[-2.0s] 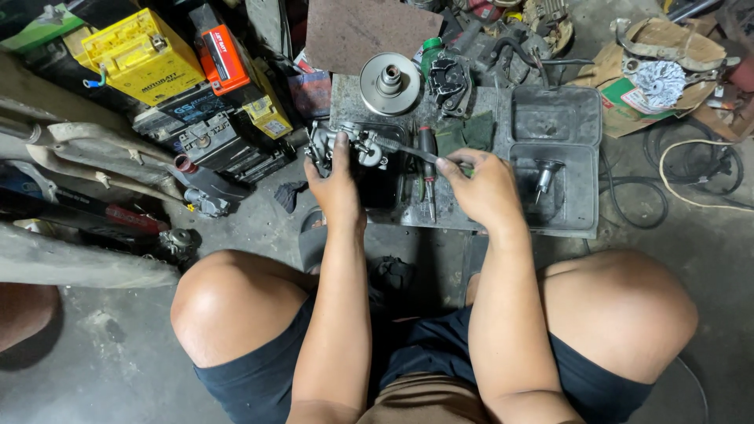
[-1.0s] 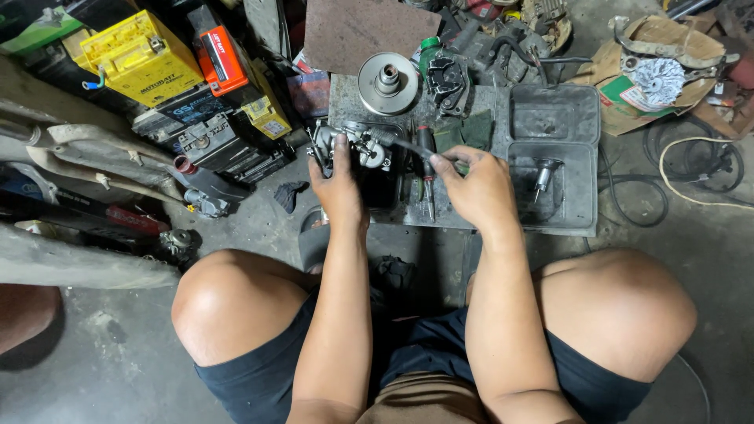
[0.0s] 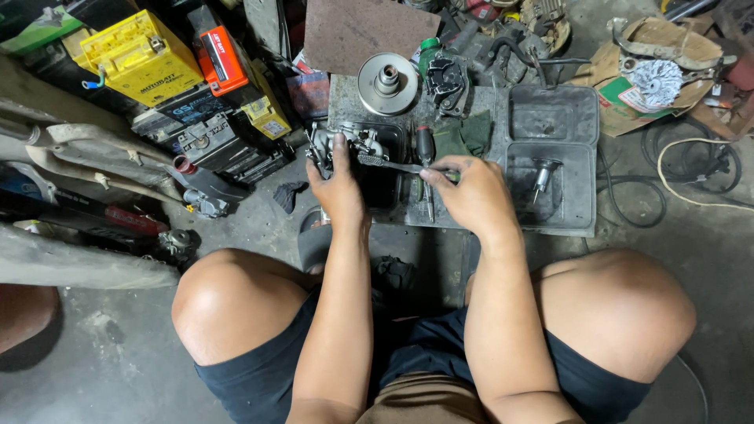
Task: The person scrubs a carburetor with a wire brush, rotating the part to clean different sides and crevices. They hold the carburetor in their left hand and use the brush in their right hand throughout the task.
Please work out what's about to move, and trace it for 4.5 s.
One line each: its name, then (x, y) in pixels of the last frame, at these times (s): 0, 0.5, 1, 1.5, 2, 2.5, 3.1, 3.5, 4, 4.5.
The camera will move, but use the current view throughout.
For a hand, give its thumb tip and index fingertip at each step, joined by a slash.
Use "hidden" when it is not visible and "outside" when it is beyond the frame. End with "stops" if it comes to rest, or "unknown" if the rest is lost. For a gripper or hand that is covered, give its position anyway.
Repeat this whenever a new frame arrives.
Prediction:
silver metal carburetor: (348, 147) (350, 149) (346, 147) (341, 149) (338, 150) (336, 147) (322, 149) (322, 150) (323, 149) (334, 151)
green-handled wire brush: (410, 168) (418, 155) (415, 161) (420, 158) (414, 169) (417, 164) (412, 172) (422, 176) (395, 191) (418, 152)
left hand: (344, 126)/(311, 148) (349, 127)/(313, 147) (313, 147)/(333, 141) (302, 147)/(334, 142) (297, 141)/(329, 137) (304, 149)/(330, 144) (310, 130)/(289, 146) (298, 144)/(302, 145) (279, 148)/(310, 134) (287, 141)/(321, 131)
right hand: (431, 176)/(429, 173) (439, 166)/(440, 168) (438, 170)/(434, 172) (445, 167)/(441, 170) (439, 175)/(437, 175) (442, 173)/(440, 172) (435, 177)/(436, 177) (446, 182)/(443, 184) (406, 195)/(403, 190) (437, 155)/(439, 168)

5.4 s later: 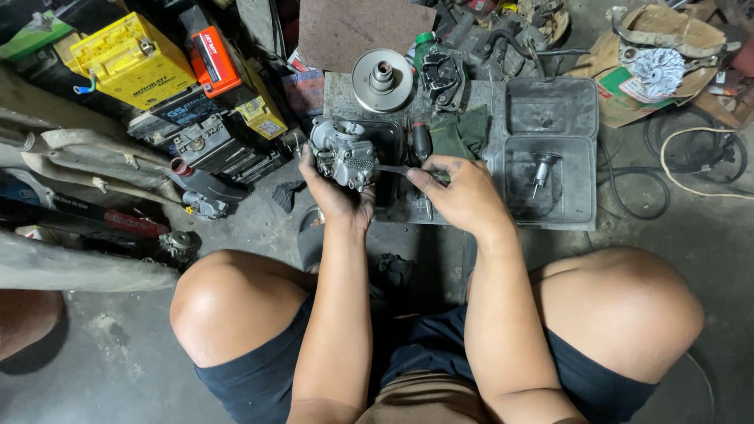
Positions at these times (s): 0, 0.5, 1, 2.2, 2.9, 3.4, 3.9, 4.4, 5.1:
silver metal carburetor: (342, 152) (333, 152) (354, 160) (380, 166) (375, 155) (373, 153) (363, 155) (361, 162) (344, 168)
green-handled wire brush: (398, 170) (405, 180) (412, 162) (417, 162) (431, 156) (434, 154) (429, 163) (432, 170) (427, 176)
left hand: (302, 143)/(329, 132) (295, 147)/(319, 134) (314, 145)/(342, 134) (382, 160)/(354, 130) (403, 165)/(346, 121) (397, 160)/(346, 120) (371, 153)/(334, 128) (339, 151)/(328, 125) (296, 161)/(314, 149)
right hand: (414, 170)/(423, 184) (420, 176)/(434, 191) (426, 168)/(438, 177) (433, 168)/(444, 174) (453, 165)/(463, 177) (458, 164)/(467, 172) (445, 169)/(454, 173) (446, 173)/(456, 181) (441, 177)/(452, 187)

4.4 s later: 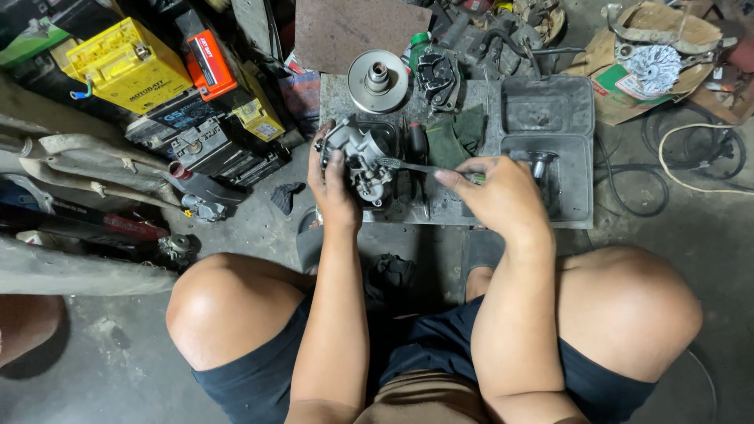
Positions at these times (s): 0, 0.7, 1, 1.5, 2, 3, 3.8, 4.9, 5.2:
silver metal carburetor: (358, 161) (341, 167) (364, 166) (370, 163) (352, 161) (362, 155) (355, 156) stops
green-handled wire brush: (429, 170) (424, 176) (409, 177) (408, 174) (425, 171) (419, 174) (426, 158) (433, 171) (430, 172)
left hand: (336, 150)/(325, 124) (294, 161)/(311, 148) (341, 161)/(345, 123) (363, 167)/(343, 125) (344, 160)/(323, 128) (371, 167)/(333, 124) (364, 159)/(326, 123) (364, 164)/(320, 126) (361, 170)/(321, 126)
right hand: (443, 173)/(454, 180) (438, 176)/(450, 186) (427, 184)/(435, 183) (423, 180)/(431, 186) (444, 172)/(450, 178) (435, 177)/(441, 186) (439, 167)/(450, 176) (445, 178)/(456, 185) (446, 182)/(452, 186)

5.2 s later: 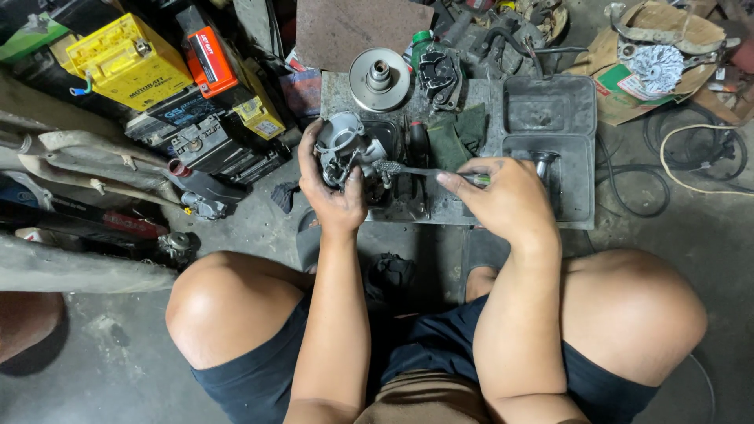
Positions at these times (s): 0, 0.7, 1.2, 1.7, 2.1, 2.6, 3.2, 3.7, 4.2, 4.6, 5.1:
silver metal carburetor: (351, 155) (355, 161) (358, 160) (365, 160) (369, 161) (367, 161) (359, 161) (358, 161) (356, 162) (354, 162) (361, 163)
green-handled wire brush: (430, 172) (417, 180) (415, 178) (413, 181) (414, 171) (411, 176) (416, 181) (416, 183) (413, 188) (416, 184) (421, 177)
left hand: (361, 169)/(320, 126) (359, 181)/(328, 129) (360, 178)/(333, 126) (363, 181)/(341, 127) (367, 179)/(347, 127) (360, 176)/(344, 128) (345, 174)/(332, 124) (344, 178)/(331, 124) (344, 181)/(331, 125) (339, 181)/(326, 126) (346, 166)/(335, 122)
right hand: (446, 182)/(452, 186) (435, 182)/(441, 188) (433, 181)/(439, 191) (430, 185)/(436, 193) (428, 177)/(435, 178) (428, 182)/(432, 190) (435, 182)/(441, 192) (431, 188)/(440, 196) (431, 191)/(438, 204) (433, 187)/(440, 204) (441, 184)/(446, 196)

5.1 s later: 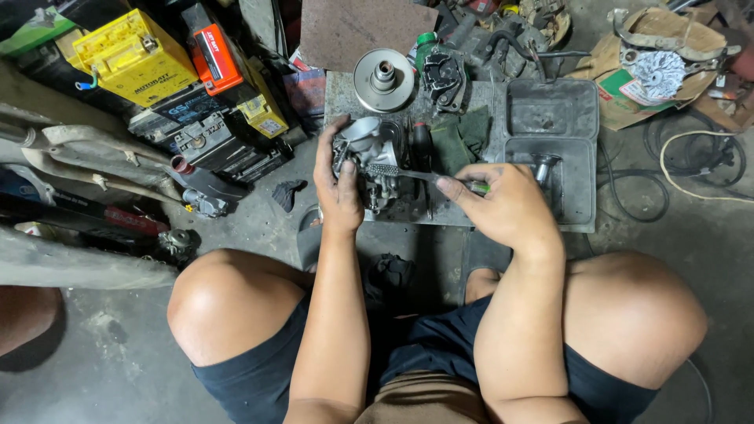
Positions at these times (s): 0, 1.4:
silver metal carburetor: (368, 161) (346, 146)
green-handled wire brush: (428, 177) (409, 185)
left hand: (353, 164)/(342, 120) (331, 146)/(306, 132)
right hand: (448, 184)/(452, 196) (430, 192)/(438, 203)

